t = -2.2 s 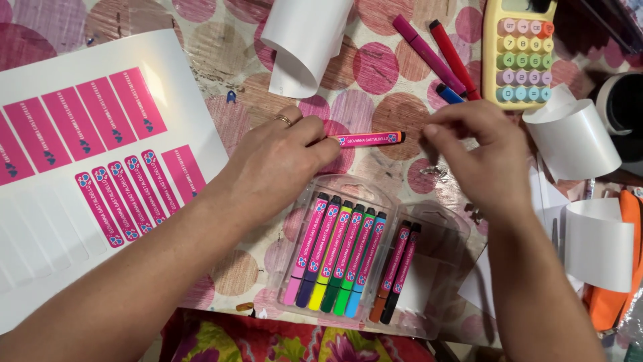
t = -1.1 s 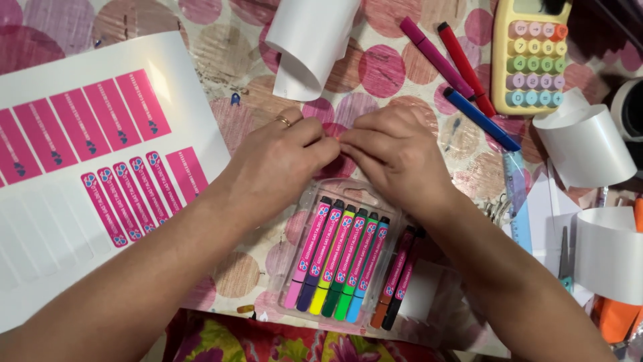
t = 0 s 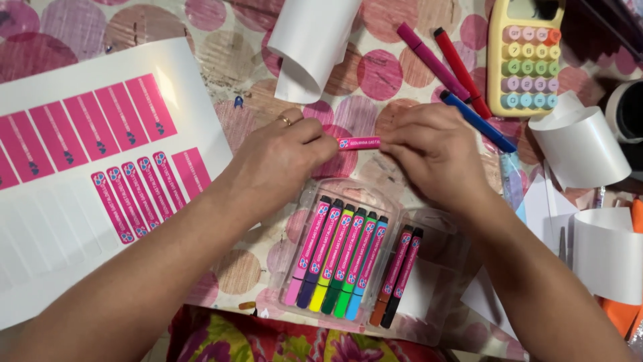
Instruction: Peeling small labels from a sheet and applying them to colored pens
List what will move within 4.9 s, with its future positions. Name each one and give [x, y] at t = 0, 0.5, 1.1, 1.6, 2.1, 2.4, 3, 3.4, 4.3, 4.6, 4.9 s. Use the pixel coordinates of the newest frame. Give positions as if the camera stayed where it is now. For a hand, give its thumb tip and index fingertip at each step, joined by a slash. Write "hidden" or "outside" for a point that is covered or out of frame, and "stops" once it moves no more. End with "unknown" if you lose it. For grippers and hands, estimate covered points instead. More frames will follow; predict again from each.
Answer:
orange marker pen: [354, 144] [358, 151] [470, 239] [439, 307] [431, 300] [429, 310] stops
dark blue marker pen: [478, 122] [478, 122] [478, 122] [478, 122] [478, 122] [478, 122] [436, 183] [441, 226] [452, 242] [449, 245] [457, 248]
left hand: [314, 156]/[321, 154] [314, 163]/[326, 158] [408, 275]/[407, 277] outside/[413, 355] outside/[420, 351] outside/[422, 346] [461, 271]/[460, 213] [455, 279]/[461, 246] [469, 301]/[477, 261] [455, 300]/[465, 265] [458, 299]/[467, 259]
right hand: [379, 144]/[382, 140] [382, 153]/[385, 144] [510, 220]/[502, 193] [463, 269]/[455, 265] [437, 265]/[428, 249] [455, 229]/[455, 232] [465, 235]/[480, 225] [461, 273]/[482, 261] [500, 266]/[523, 254] [497, 270]/[513, 272] [514, 275]/[580, 288]

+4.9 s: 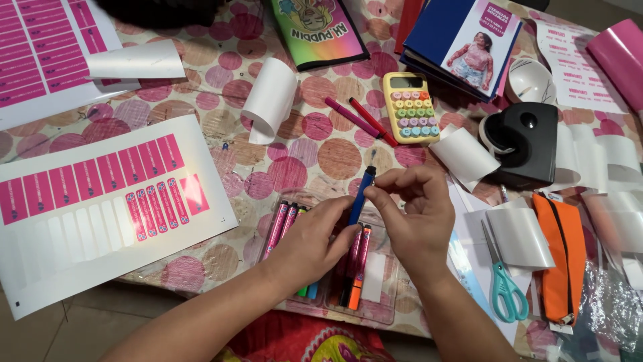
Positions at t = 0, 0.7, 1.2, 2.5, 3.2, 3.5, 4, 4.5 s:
dark blue marker pen: [359, 203] [372, 190] [369, 195] [364, 202] [343, 167] [307, 168] [299, 170] [299, 170]
left hand: [356, 227]/[356, 199] [364, 217]/[370, 188] [366, 218]/[373, 190] [359, 220]/[367, 202] [329, 187]/[338, 168] [296, 174]/[301, 167] [237, 232]/[244, 211] [195, 323]/[202, 293]
right hand: [368, 188]/[400, 184] [384, 182]/[412, 185] [385, 181]/[407, 188] [385, 178]/[391, 195] [432, 210]/[440, 206] [426, 211]/[437, 198] [410, 193]/[412, 184] [438, 210]/[434, 205]

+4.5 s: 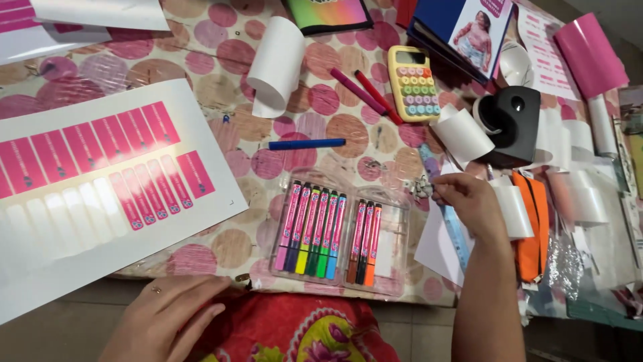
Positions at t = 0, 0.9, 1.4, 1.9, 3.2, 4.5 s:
white sheet of pink labels: [95, 191] [95, 191] [95, 191] [94, 200] [96, 250] [79, 257]
narrow pink name label: [127, 201] [127, 201] [127, 201] [126, 224] [149, 256] [133, 269]
left hand: [219, 312]/[226, 280] [239, 322]/[245, 295] [187, 331]/[193, 302] [87, 285]/[95, 285] [165, 306]/[172, 290] [127, 313]/[93, 299]
right hand: [440, 186]/[435, 181] [432, 199]/[450, 201] unknown

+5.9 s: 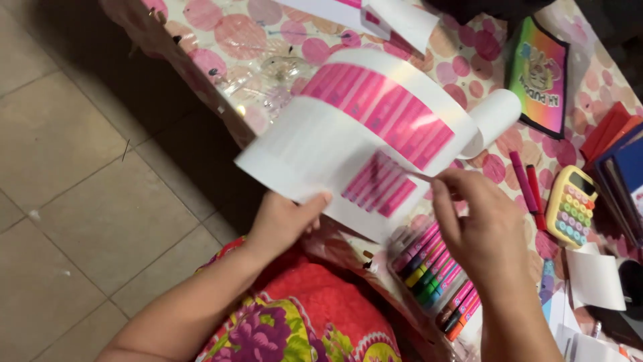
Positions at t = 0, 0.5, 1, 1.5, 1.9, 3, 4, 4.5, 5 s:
white sheet of pink labels: [357, 141] [303, 110] stops
narrow pink name label: [414, 173] hidden hidden hidden hidden [498, 196] [468, 184] stops
left hand: [326, 198]/[318, 219] [373, 254]/[372, 260] [442, 282]/[446, 280] [468, 285]/[456, 282] [464, 212]/[463, 202] [456, 183]/[450, 187] stops
right hand: [437, 189]/[435, 184] [453, 277]/[469, 262] [452, 287]/[466, 274] [459, 290]/[470, 267] [514, 263]/[510, 253] [486, 191]/[485, 190] [475, 184]/[473, 188] stops

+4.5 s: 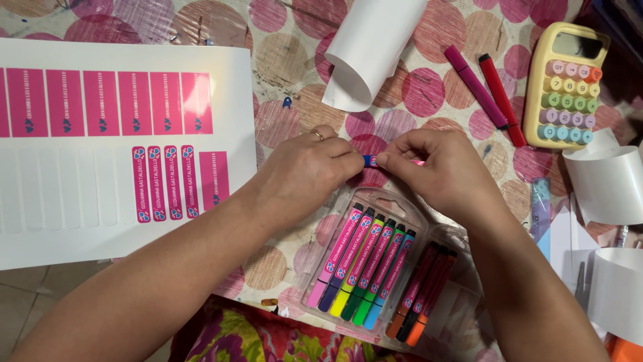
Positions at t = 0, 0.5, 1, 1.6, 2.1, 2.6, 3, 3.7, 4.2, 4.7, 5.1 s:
dark blue marker pen: [367, 161] [367, 160] [368, 160] [365, 157] [380, 157] [389, 157] stops
narrow pink name label: [376, 160] [376, 160] [413, 162] [409, 163] [406, 163] [404, 162] [402, 159] stops
left hand: [356, 166]/[350, 176] [357, 166]/[350, 175] [356, 165]/[352, 174] [356, 166]/[367, 168] [353, 174]/[366, 166] [345, 178]/[362, 166] [347, 180]/[367, 164] [340, 178]/[362, 166] [346, 179]/[360, 169] stops
right hand: [384, 159]/[385, 159] [386, 157]/[385, 158] [383, 157]/[385, 160] [384, 158]/[385, 162] [385, 166]/[391, 137] [426, 168]/[434, 158] [435, 155]/[436, 164] [437, 153]/[439, 157] [429, 153]/[433, 163] stops

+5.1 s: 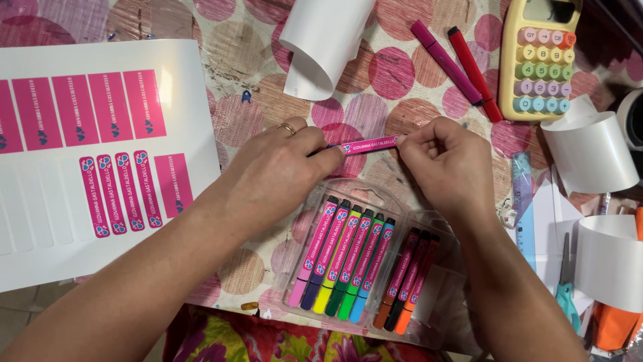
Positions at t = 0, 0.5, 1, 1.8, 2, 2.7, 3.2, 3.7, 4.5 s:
left hand: [315, 172]/[329, 160] [317, 174]/[331, 162] [317, 173]/[329, 162] [314, 175]/[329, 161] [315, 175]/[330, 161] [312, 176]/[331, 162] [314, 172]/[329, 164] [318, 165]/[330, 149] [305, 160]/[326, 144]
right hand: [401, 140]/[405, 151] [406, 144]/[415, 150] [406, 140]/[401, 129] [406, 141]/[408, 155] [405, 140]/[408, 152] [403, 140]/[414, 143] [398, 144]/[398, 134] [344, 149]/[342, 142] [399, 144]/[399, 133]

